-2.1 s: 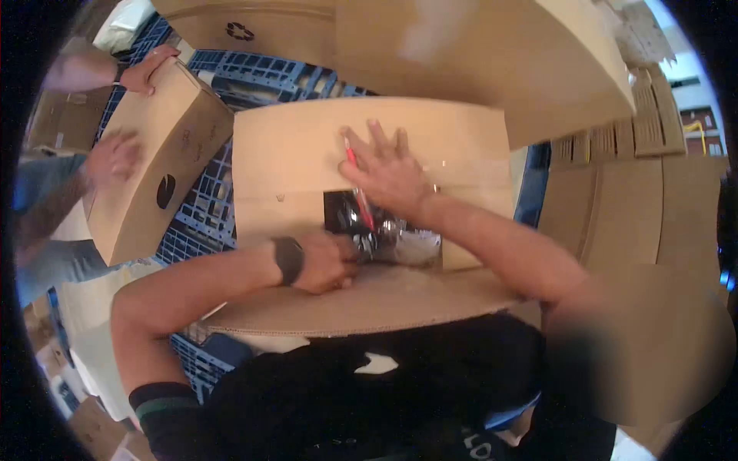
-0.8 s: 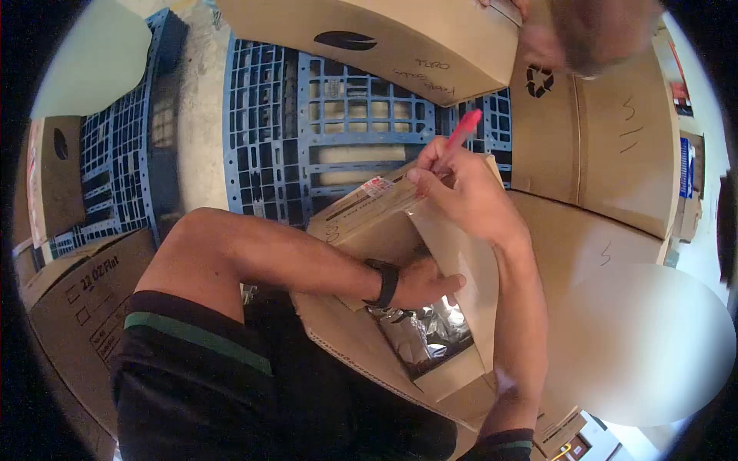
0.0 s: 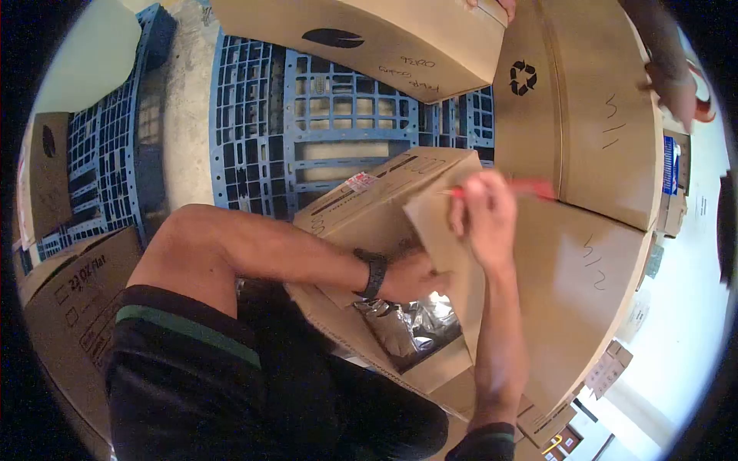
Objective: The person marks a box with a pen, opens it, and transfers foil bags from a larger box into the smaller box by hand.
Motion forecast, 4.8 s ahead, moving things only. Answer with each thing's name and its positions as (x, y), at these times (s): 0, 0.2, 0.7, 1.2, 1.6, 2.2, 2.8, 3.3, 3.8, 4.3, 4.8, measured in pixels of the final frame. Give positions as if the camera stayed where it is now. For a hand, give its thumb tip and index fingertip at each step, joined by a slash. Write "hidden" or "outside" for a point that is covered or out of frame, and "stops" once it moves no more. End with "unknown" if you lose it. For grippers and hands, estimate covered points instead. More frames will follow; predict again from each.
red pen: (502, 189) (490, 323) (478, 337) (523, 333) (508, 403) (476, 381) (474, 371) (463, 392) (493, 432) (498, 429) (498, 428)
cardboard box: (398, 277) (402, 275) (429, 271) (425, 291) (455, 354) (452, 349) (456, 353) (479, 362) (492, 369) (502, 387) (511, 402)
plump silver foil bag: (413, 323) (413, 323) (413, 323) (413, 323) (413, 323) (413, 323) (413, 323) (413, 323) (413, 323) (474, 300) (493, 301)
left hand: (453, 278)/(451, 275) (462, 282)/(465, 275) (459, 299)/(474, 267) (415, 317)/(446, 303) (452, 319)/(457, 301) (474, 345)/(468, 325) (488, 345)/(482, 332) (522, 350)/(537, 355) (446, 311)/(451, 300) (434, 363)/(456, 359) (457, 346)/(471, 347)
right hand: (464, 193)/(456, 199) (486, 290)/(486, 266) (504, 307)/(515, 281) (537, 297)/(524, 302) (523, 388)/(517, 383) (484, 372)/(478, 373) (479, 356)/(472, 360) (477, 370)/(480, 367) (495, 428)/(487, 412) (502, 432)/(496, 418) (500, 435)/(493, 419)

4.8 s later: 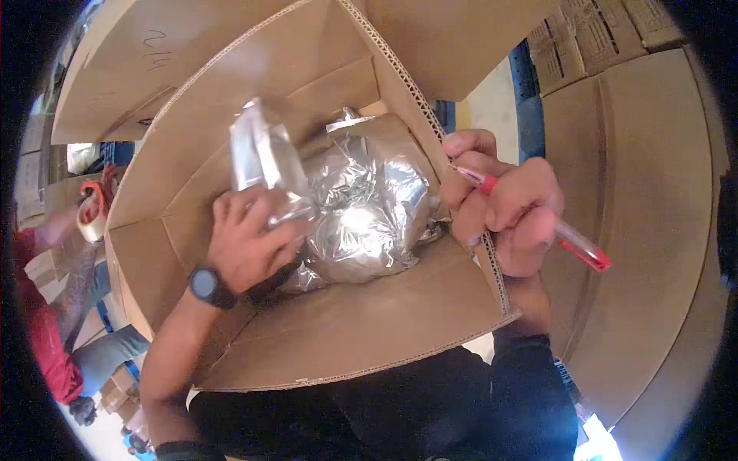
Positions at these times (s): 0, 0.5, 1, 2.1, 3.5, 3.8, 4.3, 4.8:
red pen: (536, 217) (520, 222) (532, 220) (535, 256) (514, 270) (522, 267) (523, 263) (522, 260)
cardboard box: (317, 213) (296, 223) (280, 220) (268, 229) (294, 238) (298, 237) (302, 235) (323, 231)
plump silver foil bag: (268, 161) (234, 199) (239, 199) (259, 323) stops
labelled silver foil bag: (357, 219) (357, 219) (357, 219) (357, 219) (359, 264) (362, 263) (364, 256) (244, 282)
crinkled silver foil bag: hidden hidden hidden (294, 196) (278, 251) (276, 252) (251, 236) (251, 236)
left hand: (294, 244)/(301, 219) (228, 272)/(237, 242) (224, 221)/(251, 209) (255, 265)/(249, 253) (301, 342)/(300, 332) (300, 335)/(301, 321) (310, 310)/(304, 297) (173, 340)/(161, 349)
right hand: (561, 237)/(493, 211) (553, 238)/(500, 224) (565, 240)/(511, 222) (554, 255)/(499, 239) (531, 285)/(489, 259) (541, 284)/(499, 258) (542, 278)/(499, 251) (549, 284)/(499, 251)

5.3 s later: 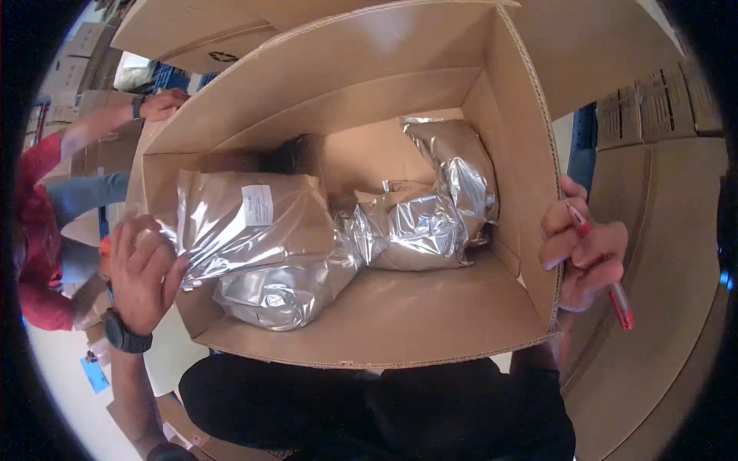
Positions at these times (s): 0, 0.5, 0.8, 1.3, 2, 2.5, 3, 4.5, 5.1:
red pen: (600, 265) (401, 245) (403, 229) (363, 256) (421, 168) (361, 187) hidden hidden outside
cardboard box: (363, 196) (338, 204) stops
labelled silver foil bag: (251, 225) (204, 280) (212, 278) (219, 272) (226, 269) (228, 273) (174, 347) (164, 350) (143, 363)
labelled silver foil bag: (413, 228) (413, 228) (415, 225) (380, 149) (391, 187) (366, 189) (604, 125) (502, 229) (294, 423)
left hand: (176, 263)/(162, 263) (163, 348)/(171, 356) (181, 345)/(195, 345) (191, 342)/(205, 344) (196, 347)/(204, 347) (196, 339)/(185, 329) (142, 362)/(130, 351) (110, 354)/(96, 343) (196, 444)/(142, 388)
right hand: (621, 276)/(581, 247) (375, 236)/(378, 203) (406, 225)/(405, 205) (361, 227)/(357, 217) (406, 167)/(409, 142) (369, 175)/(361, 154) unknown

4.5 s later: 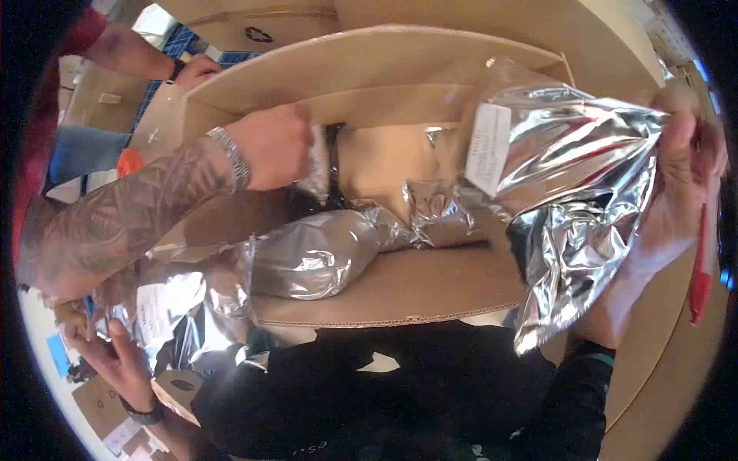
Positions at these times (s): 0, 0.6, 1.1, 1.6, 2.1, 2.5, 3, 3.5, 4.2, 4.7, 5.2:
red pen: (703, 236) outside (618, 100) (450, 149) (407, 198) (401, 196) (412, 182) (551, 20) (542, 19) (523, 37) (426, 120)
labelled silver foil bag: (184, 317) (169, 321) (157, 324) (144, 332) (174, 333) (185, 331) (176, 340) (210, 321) (197, 320) (196, 316) (166, 304)
labelled silver foil bag: (565, 184) (382, 423) (285, 374) (272, 379) (274, 366) (273, 357) (282, 361) (272, 349) (262, 356) (274, 346) (274, 352)
small silver foil bag: (444, 216) (444, 216) (444, 216) (444, 216) (423, 197) (419, 190) (421, 197) (521, 174) (472, 159) (437, 141) (419, 189)
left hand: (104, 323)/(85, 308) (243, 431)/(179, 356) (348, 217)/(372, 191) (239, 370)/(247, 355) (250, 335)/(256, 329) (230, 397)/(229, 402) (225, 415)/(227, 416) (229, 422)/(213, 413) (214, 384)/(212, 377) (221, 412)/(215, 401) (212, 405)/(202, 387)

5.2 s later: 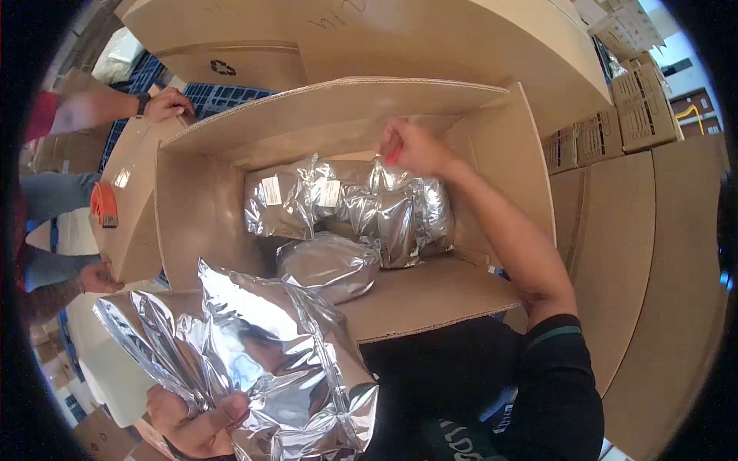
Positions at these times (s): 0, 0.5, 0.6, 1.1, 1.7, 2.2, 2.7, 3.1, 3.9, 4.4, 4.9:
red pen: (392, 152) (395, 233) (386, 235) (311, 253) (379, 173) (401, 151) (438, 141) (418, 206) (629, 129) (534, 195) (499, 167)
plump silver foil bag: (329, 266) (329, 266) (329, 266) (329, 266) (329, 266) (329, 266) (329, 266) (330, 267) (360, 205) (333, 174) (296, 188)
labelled silver foil bag: (156, 340) (154, 342) (158, 336) (166, 324) (184, 318) (236, 188) (350, 162) (348, 175) stops
labelled silver foil bag: (288, 363) (290, 364) (288, 362) (280, 363) (350, 186) (355, 197) (365, 220) hidden hidden hidden hidden
small silver foil bag: (394, 213) (394, 234) (400, 234) (400, 234) (400, 234) (400, 234) (400, 234) (400, 234) hidden hidden hidden
left hand: (238, 422)/(228, 406) (242, 418)/(236, 402) (238, 417)/(230, 398) (223, 397)/(208, 389) (148, 377)/(156, 396) (102, 249)/(83, 187) (296, 183)/(271, 127) (322, 294)/(349, 254) (355, 212)/(363, 186) (330, 184)/(328, 179) (244, 210)/(231, 201)
right hand: (381, 163)/(380, 149) (382, 224)/(377, 210) (387, 208)/(389, 195) (260, 247)/(264, 273) (372, 172)/(372, 158) (376, 169)/(310, 90) (405, 117)/(416, 120) (402, 191)/(416, 187) (597, 79)/(583, 71) (529, 175)/(522, 176) (489, 148)/(483, 148)

